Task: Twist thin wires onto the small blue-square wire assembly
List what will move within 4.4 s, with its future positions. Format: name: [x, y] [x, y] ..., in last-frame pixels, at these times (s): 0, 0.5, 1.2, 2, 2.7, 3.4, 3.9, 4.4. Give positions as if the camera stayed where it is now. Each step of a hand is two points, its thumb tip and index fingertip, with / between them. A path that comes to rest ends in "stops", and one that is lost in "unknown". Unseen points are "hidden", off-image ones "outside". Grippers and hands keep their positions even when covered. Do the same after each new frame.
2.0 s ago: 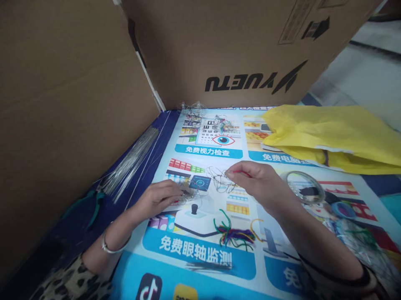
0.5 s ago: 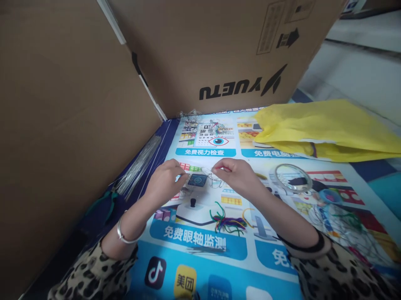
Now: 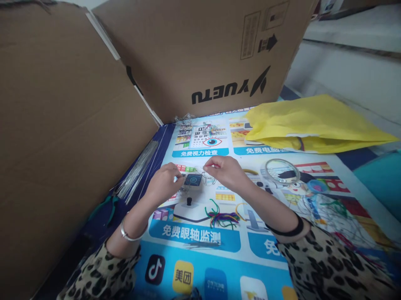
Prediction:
small dense silver wire assembly: [182, 182] [182, 182] [182, 181] [182, 185] [178, 184] [177, 180] [177, 178] [184, 172]
left hand: [182, 177]/[182, 181] [179, 179]/[181, 183] [178, 176]/[179, 181] [178, 182]/[184, 179] [175, 182]/[181, 179] [175, 176]/[179, 178] [177, 172]/[182, 170] [184, 167]/[186, 166]
right hand: [207, 167]/[206, 171] [206, 167]/[206, 171] [206, 168]/[205, 172] [206, 168]/[207, 172] [205, 168]/[207, 172] [207, 166]/[211, 170] [208, 162]/[212, 166] [209, 160]/[213, 164]

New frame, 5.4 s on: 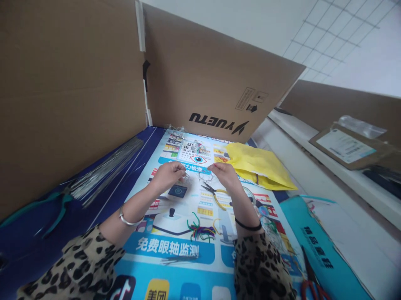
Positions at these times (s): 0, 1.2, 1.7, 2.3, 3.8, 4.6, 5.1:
left hand: [184, 173]/[185, 174] [184, 176]/[186, 178] [182, 177]/[184, 181] [185, 182]/[186, 183] stops
right hand: [210, 167]/[208, 171] [215, 172]/[212, 176] [214, 171]/[212, 176] [215, 171]/[212, 175] [214, 169]/[211, 173] [214, 169]/[211, 173] [218, 168]/[217, 172]

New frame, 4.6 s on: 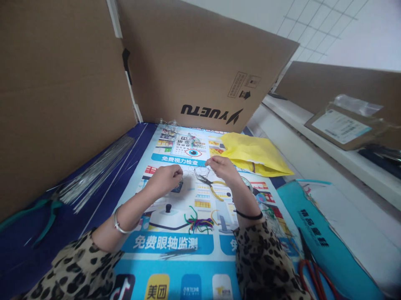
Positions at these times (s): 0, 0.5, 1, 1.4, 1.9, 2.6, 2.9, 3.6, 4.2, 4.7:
left hand: [179, 176]/[182, 179] [181, 177]/[182, 179] [181, 178]/[182, 180] [182, 177]/[183, 177] [193, 177]/[201, 168] [193, 175]/[200, 168] [194, 176]/[199, 169] [180, 176]/[181, 179] [182, 174]/[182, 175] [172, 174]/[175, 177]
right hand: [208, 162]/[206, 165] [211, 159]/[211, 164] [213, 161]/[215, 164] [212, 160]/[214, 164] [215, 159]/[216, 163] [214, 160]/[215, 164] [215, 160]/[215, 164] [210, 162]/[211, 167] stops

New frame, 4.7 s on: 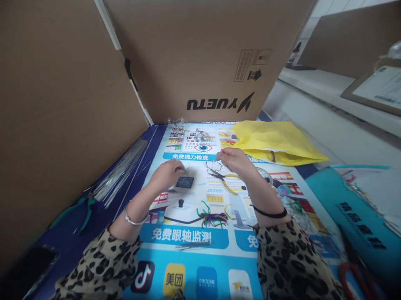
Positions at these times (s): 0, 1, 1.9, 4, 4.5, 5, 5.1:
small dense silver wire assembly: [182, 174] [169, 178] [166, 182] stops
left hand: [181, 170]/[184, 173] [166, 177]/[165, 177] [160, 182]/[161, 181] unknown

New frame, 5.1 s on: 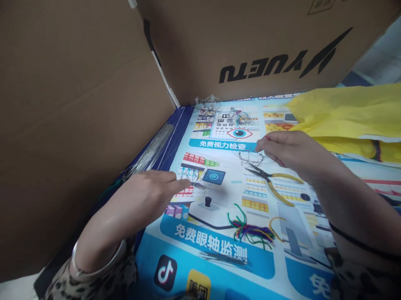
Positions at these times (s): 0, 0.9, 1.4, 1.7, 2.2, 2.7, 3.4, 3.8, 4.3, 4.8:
left hand: [173, 191]/[190, 187] [180, 188]/[190, 188] [173, 187]/[185, 191] [160, 187]/[172, 196] [173, 190]/[171, 190] [180, 191]/[179, 189] [176, 188]/[182, 176] [171, 179]/[176, 178] [180, 189]/[202, 184] [186, 178]/[203, 179]

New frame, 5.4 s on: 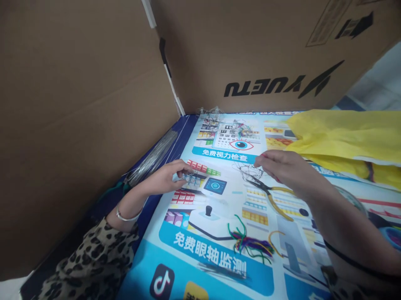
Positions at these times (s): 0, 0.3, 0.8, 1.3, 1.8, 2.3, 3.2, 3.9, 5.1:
small dense silver wire assembly: [192, 180] [190, 178] [191, 180] [193, 178] [192, 179] [193, 179] [194, 181] [194, 181] [200, 182]
left hand: [185, 181]/[194, 173] [184, 180]/[189, 168] [186, 183]/[191, 167] [187, 182]/[189, 163] [187, 182]/[189, 164] [183, 182]/[187, 165] [182, 186]/[191, 182] [188, 186]/[191, 169] [194, 183]/[203, 177]

